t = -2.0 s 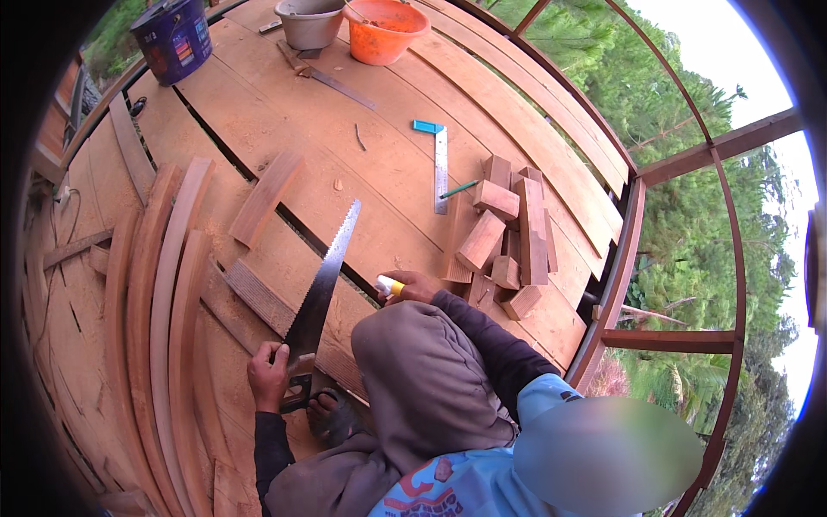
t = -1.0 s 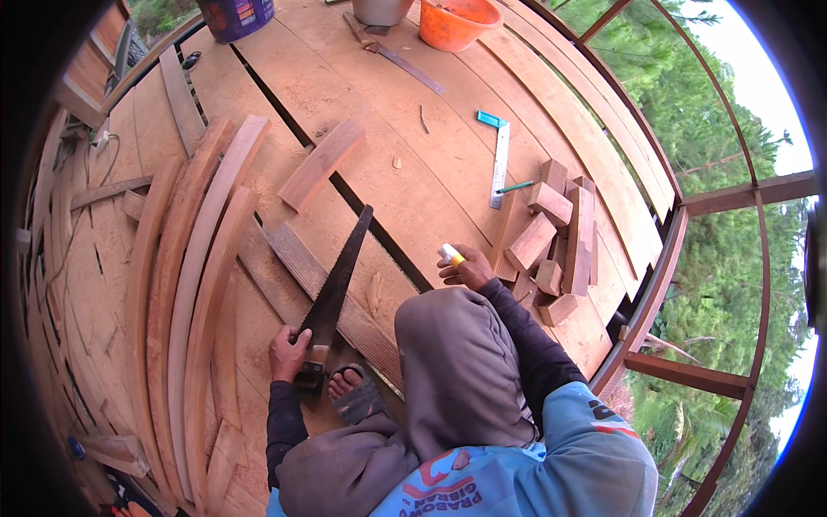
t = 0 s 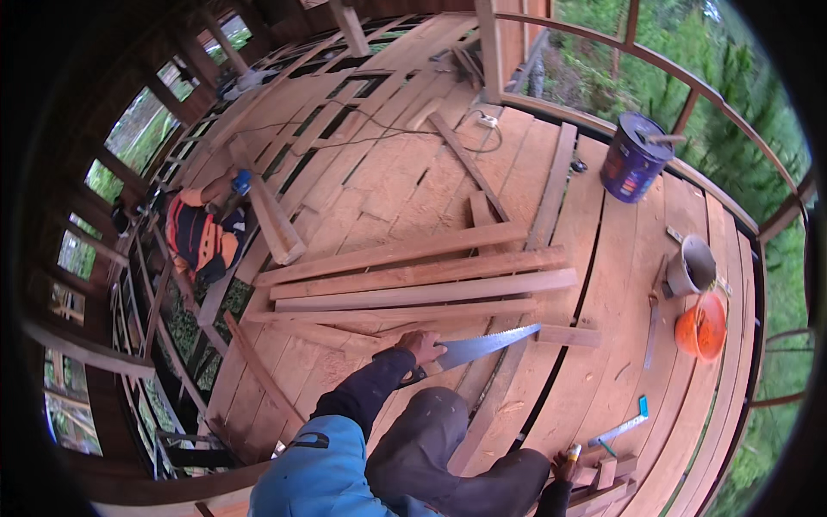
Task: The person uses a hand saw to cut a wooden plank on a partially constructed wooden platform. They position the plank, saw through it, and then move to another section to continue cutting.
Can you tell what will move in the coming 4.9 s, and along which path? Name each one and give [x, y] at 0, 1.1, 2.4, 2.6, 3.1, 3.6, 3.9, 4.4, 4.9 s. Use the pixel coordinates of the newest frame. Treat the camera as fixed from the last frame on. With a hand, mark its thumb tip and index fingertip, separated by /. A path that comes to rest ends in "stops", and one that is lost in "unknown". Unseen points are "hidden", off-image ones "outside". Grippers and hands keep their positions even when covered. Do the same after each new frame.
hand saw: [463, 352] [299, 436] [491, 348] [582, 321] [730, 319] [769, 357] [784, 369] hidden hidden
left hand: [441, 351]/[430, 344] [282, 452]/[280, 458] [460, 349]/[437, 342] [560, 322]/[535, 315] [726, 305]/[712, 291] [772, 336]/[770, 321] [790, 350]/[790, 335] unknown
right hand: [571, 450]/[569, 445] [456, 321]/[454, 324] outside outside outside outside [674, 514]/[671, 516] outside outside

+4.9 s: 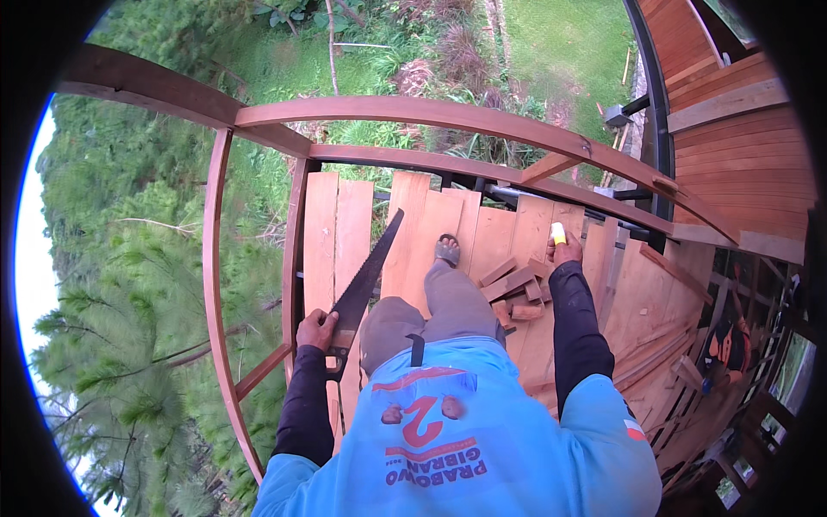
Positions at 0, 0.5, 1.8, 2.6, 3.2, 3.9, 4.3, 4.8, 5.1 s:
hand saw: [357, 295] [337, 262] [372, 252] [387, 236] [392, 235] [387, 234] [377, 236] [387, 251] [389, 253]
file with wooden handle: [667, 186] [667, 186] [683, 191] [675, 187] [600, 217] [405, 199] [387, 195] [359, 200] [366, 208]
left hand: [335, 316]/[327, 325] [319, 276]/[312, 286] [349, 262]/[343, 272] [372, 246]/[365, 255] [382, 247]/[380, 254] [382, 245]/[383, 251] [372, 246]/[372, 252] [381, 259]/[380, 266] [382, 264]/[382, 271]
right hand: [558, 240]/[552, 232] [611, 244]/[607, 238] [650, 174]/[658, 181] [683, 182]/[690, 195] [595, 230]/[593, 231] [406, 208]/[408, 210] [390, 209]/[392, 205] [365, 211]/[365, 200] [372, 219]/[370, 207]

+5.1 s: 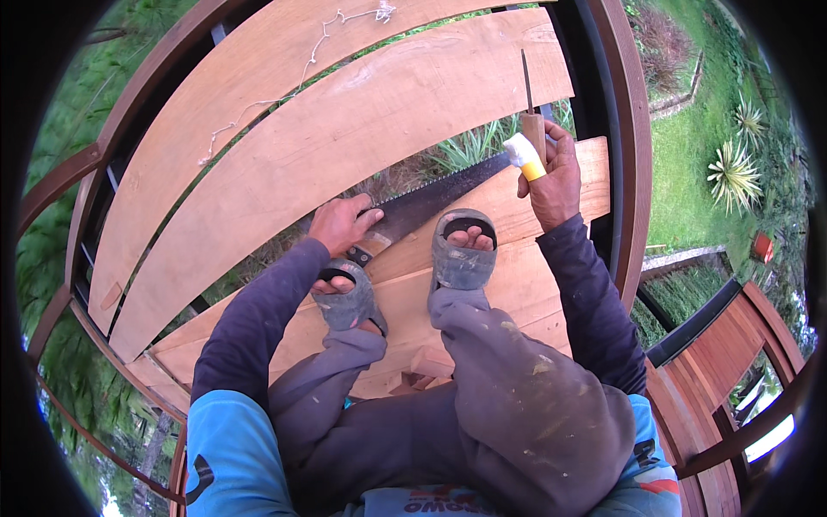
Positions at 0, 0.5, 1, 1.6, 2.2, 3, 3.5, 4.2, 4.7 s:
hand saw: [413, 209] [408, 212] [413, 220] [462, 191] [437, 205] [419, 233] [417, 228] [418, 218] [418, 218]
file with wooden handle: [531, 115] [512, 171] [513, 177] [532, 175] [568, 184] [519, 210] [518, 206] [519, 189] [525, 195]
wide wooden floor plank: [329, 142] [329, 142] [329, 142] [329, 142] [329, 142] [329, 142] [329, 142] [350, 126] [333, 102]
left hand: [381, 212]/[361, 217] [379, 217]/[362, 220] [379, 228]/[360, 228] [444, 192]/[433, 185] [439, 190]/[428, 187] [436, 201]/[425, 195] [433, 200]/[420, 194] [445, 162]/[463, 115] [425, 133]/[462, 74]
right hand: [512, 151]/[535, 125] [497, 203]/[514, 178] [502, 204]/[510, 184] [522, 200]/[529, 180] [550, 209]/[576, 182] [494, 242]/[529, 208] [496, 239]/[533, 202] [509, 222]/[526, 188] [512, 226]/[533, 194]

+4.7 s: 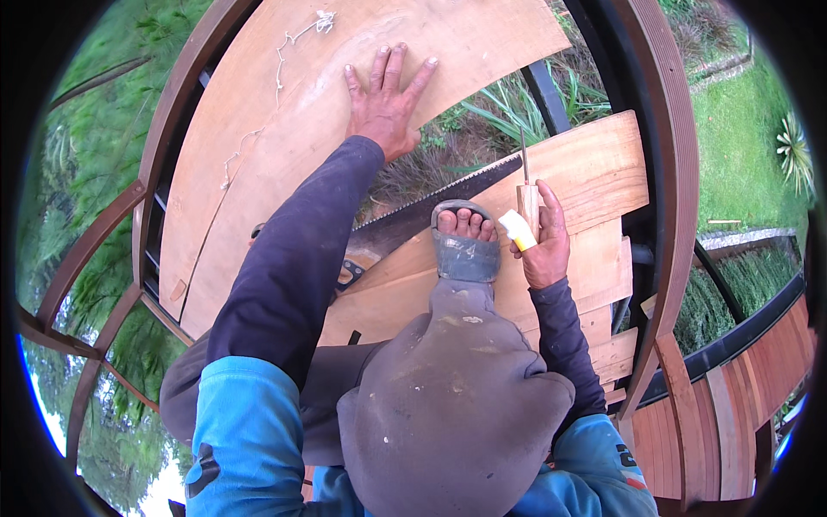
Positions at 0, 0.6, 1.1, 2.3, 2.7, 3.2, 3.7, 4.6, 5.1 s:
hand saw: [407, 222] [410, 219] [418, 216] [428, 204] [423, 219] [436, 200] stops
file with wooden handle: [527, 185] [512, 157] [511, 181] [496, 194] [485, 201] [495, 199] [490, 207] stops
left hand: [414, 128]/[433, 61] [407, 213]/[395, 203] [406, 210]/[392, 212] [426, 203]/[411, 201] [432, 197]/[418, 186] [473, 147]/[476, 149] [474, 156]/[469, 164] stops
right hand: [510, 222]/[540, 182] [501, 196]/[528, 151] [503, 220]/[526, 175] [479, 238]/[508, 192] [479, 242]/[500, 199] [492, 238]/[508, 195] [493, 243]/[501, 202] stops

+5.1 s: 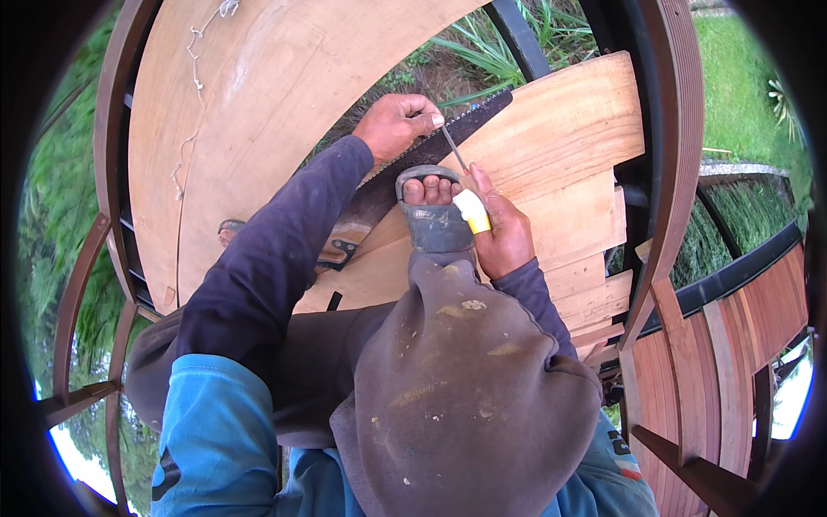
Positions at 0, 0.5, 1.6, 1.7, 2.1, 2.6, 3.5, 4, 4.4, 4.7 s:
file with wooden handle: [465, 171] [452, 146] [465, 175] [466, 172] [463, 167] [451, 148] [460, 172] [461, 162] [450, 148] [452, 170]
left hand: [442, 117]/[437, 125] [430, 96]/[428, 105] [441, 119]/[439, 125] [441, 118]/[439, 125] [442, 116]/[438, 121] [432, 96]/[430, 102] [436, 116]/[437, 119] [436, 106]/[434, 113] [423, 92]/[426, 97] [426, 114]/[428, 118]
right hand: [475, 212]/[475, 166] [465, 187]/[461, 139] [471, 217]/[479, 177] [472, 216]/[479, 176] [474, 215]/[476, 173] [469, 200]/[465, 151] [472, 212]/[474, 178] [472, 205]/[471, 164] [465, 192]/[463, 147] [462, 212]/[469, 168]

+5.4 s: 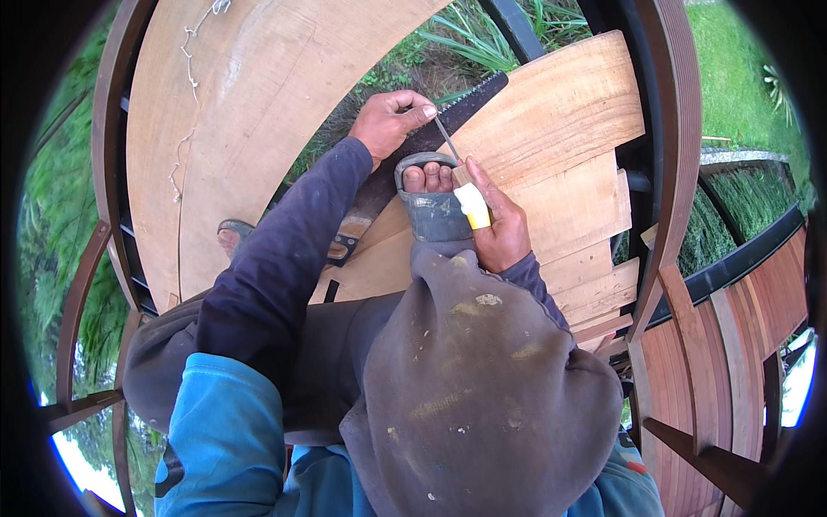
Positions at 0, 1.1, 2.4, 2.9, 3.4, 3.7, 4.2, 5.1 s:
file with wooden handle: [460, 164] [458, 158] [456, 153] [450, 148] [443, 128] [442, 161] [451, 159] [439, 135]
left hand: [434, 109]/[432, 114] [430, 105]/[430, 111] [429, 102]/[431, 105] [428, 99]/[427, 105] [417, 79]/[420, 87] [416, 102]/[418, 106] [425, 108]/[425, 110] [417, 84]/[418, 93]
right hand: [474, 202]/[471, 159] [470, 201]/[467, 155] [469, 199]/[466, 152] [467, 199]/[459, 146] [459, 176]/[451, 127] [458, 209]/[453, 159] [464, 200]/[463, 159] [455, 180]/[449, 129]

